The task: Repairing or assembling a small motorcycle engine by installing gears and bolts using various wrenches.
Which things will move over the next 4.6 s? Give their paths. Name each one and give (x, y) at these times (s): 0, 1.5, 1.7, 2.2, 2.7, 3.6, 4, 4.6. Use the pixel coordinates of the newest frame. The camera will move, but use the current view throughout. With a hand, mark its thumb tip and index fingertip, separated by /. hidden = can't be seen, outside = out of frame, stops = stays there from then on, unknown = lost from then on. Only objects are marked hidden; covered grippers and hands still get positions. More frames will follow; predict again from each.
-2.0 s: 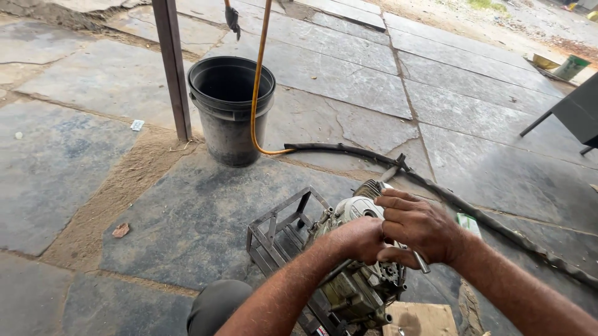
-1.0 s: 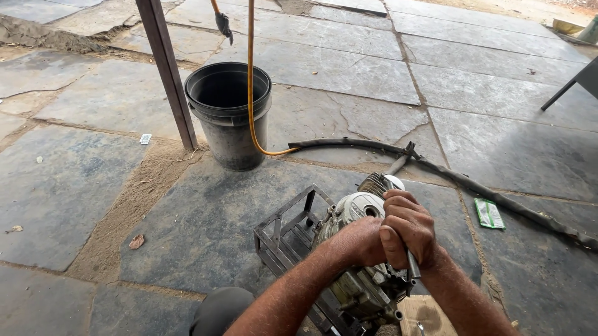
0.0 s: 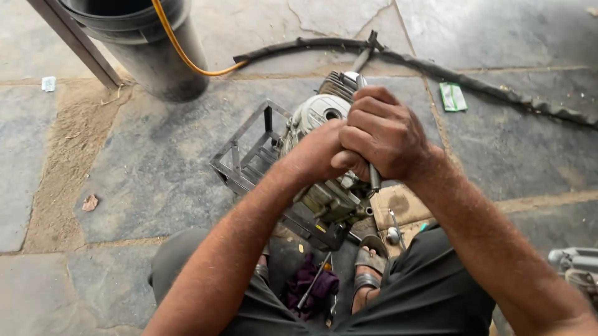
steel T-handle socket wrench: (368, 140) (388, 177) (384, 173) (371, 142) (388, 168) (379, 188) (382, 202) (383, 191)
left hand: (361, 155)/(359, 147) (371, 196)/(377, 187) (372, 208)/(372, 192) (371, 198)/(372, 184) (374, 209)/(356, 198) (367, 220)/(367, 212) (372, 225)/(368, 212) (383, 212)/(382, 203)
right hand: (329, 162)/(352, 141) (379, 184)/(354, 167) (437, 142)/(380, 156) (340, 167)/(327, 121) (368, 161)/(364, 117) (395, 250)/(362, 189) (400, 264)/(394, 203) (399, 229)/(366, 176)

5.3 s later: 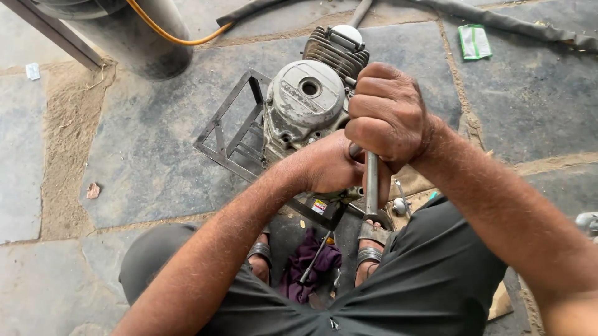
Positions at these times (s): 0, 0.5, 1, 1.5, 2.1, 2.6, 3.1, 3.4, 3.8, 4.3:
steel T-handle socket wrench: (371, 154) (368, 156) (379, 175) (398, 166) (428, 122) (410, 109) (426, 104) (428, 120) (433, 130) (472, 147)
left hand: (380, 182)/(382, 172) (372, 188)/(377, 184) (385, 175)/(383, 165) (415, 177)/(420, 167) (441, 161)/(444, 157) (433, 153)/(426, 165) (419, 149)/(418, 155) (431, 160)/(431, 148) (426, 147)/(414, 158) (428, 184)/(421, 174)
right hand: (337, 155)/(358, 134) (338, 150)/(365, 134) (350, 171)/(363, 146) (366, 164)/(402, 151) (411, 109)/(439, 127) (392, 123)/(431, 122) (399, 97)/(434, 114) (390, 99)/(432, 132) (390, 108)/(406, 128) (481, 126)/(456, 174)

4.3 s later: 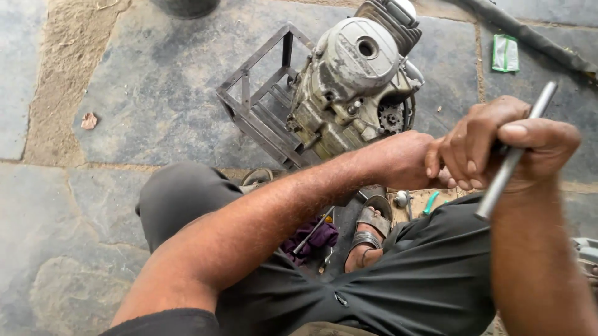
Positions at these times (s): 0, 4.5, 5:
steel T-handle socket wrench: (514, 151) hidden (501, 99)
left hand: (451, 184)/(443, 173) (560, 157)/(529, 148) (485, 172)/(475, 152)

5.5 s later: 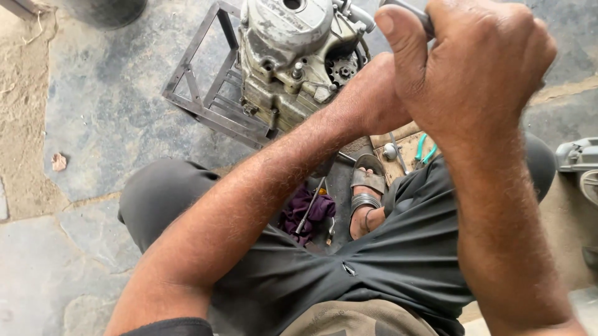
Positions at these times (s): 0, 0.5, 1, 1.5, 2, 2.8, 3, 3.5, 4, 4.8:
steel T-handle socket wrench: (422, 22) (426, 94) (378, 40) (434, 75) (437, 80) (431, 77) (467, 40) (413, 62) (443, 78) (584, 152)
left hand: (435, 91)/(430, 85) (419, 100)/(410, 108) (416, 102)/(404, 92) (431, 100)/(430, 91) (425, 109)/(408, 115) (423, 117)/(413, 109) (418, 112)/(404, 98) (244, 101)/(238, 106) (246, 114)/(240, 118) (233, 97)/(233, 98)
right hand: (404, 49)/(439, 43) (378, 103)/(432, 88) (378, 37)/(422, 31) (421, 101)/(411, 75) (455, 94)/(474, 111) (425, 102)/(415, 112) (468, 78)/(447, 66) (480, 40)/(469, 30) (496, 62)/(487, 55) outside

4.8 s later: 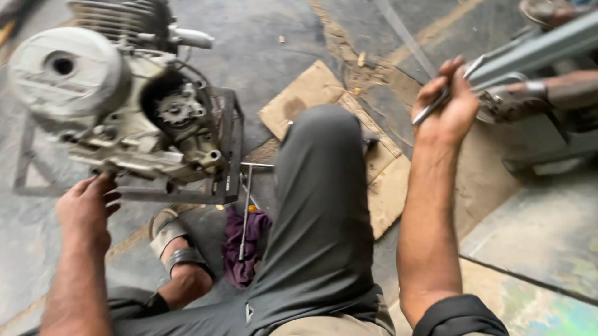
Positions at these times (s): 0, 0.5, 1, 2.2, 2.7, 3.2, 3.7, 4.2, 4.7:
steel T-handle socket wrench: (435, 79) (396, 175) hidden hidden hidden hidden hidden hidden hidden
steel double-ended ring spanner: (281, 239) (281, 239) (281, 239) (281, 239) (287, 231) (293, 225) (241, 216) (115, 194) (151, 207)
left hand: (104, 176)/(109, 175) (94, 175)/(100, 174) (110, 164)/(92, 172) (101, 160)/(78, 163) outside/(2, 162) outside outside (90, 209)/(109, 206) (112, 205)/(119, 198)
right hand: (467, 71)/(460, 61) (419, 191)/(412, 189) (411, 210)/(404, 212) unknown

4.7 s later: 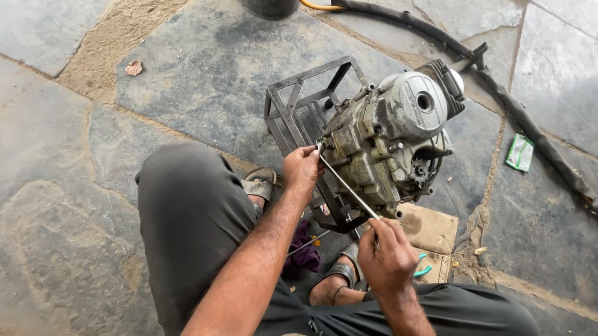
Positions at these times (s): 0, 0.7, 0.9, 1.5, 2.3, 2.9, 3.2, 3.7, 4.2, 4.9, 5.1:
steel double-ended ring spanner: (350, 189) (335, 192) (340, 202) (303, 230) (376, 186) (335, 189) (328, 190) (329, 196) (320, 193) (351, 194) (348, 168)
left hand: (317, 150)/(320, 149) (321, 153)/(319, 142) (324, 150)/(320, 143) (328, 179)/(333, 179) (321, 143)/(331, 152) (333, 173)/(321, 163) (321, 161)/(316, 154) (328, 156)/(323, 147) (326, 168)/(318, 141) (337, 158)/(331, 149) (324, 146)/(326, 150)
right hand: (372, 223)/(374, 218) (339, 242)/(350, 221) (352, 241)/(359, 224) (326, 221)/(334, 195) (369, 206)/(376, 194) (335, 210)/(342, 202) (331, 224)/(340, 212) (326, 228)/(327, 231) (306, 224)/(302, 230) (358, 220)/(369, 213) (367, 167)/(375, 164)

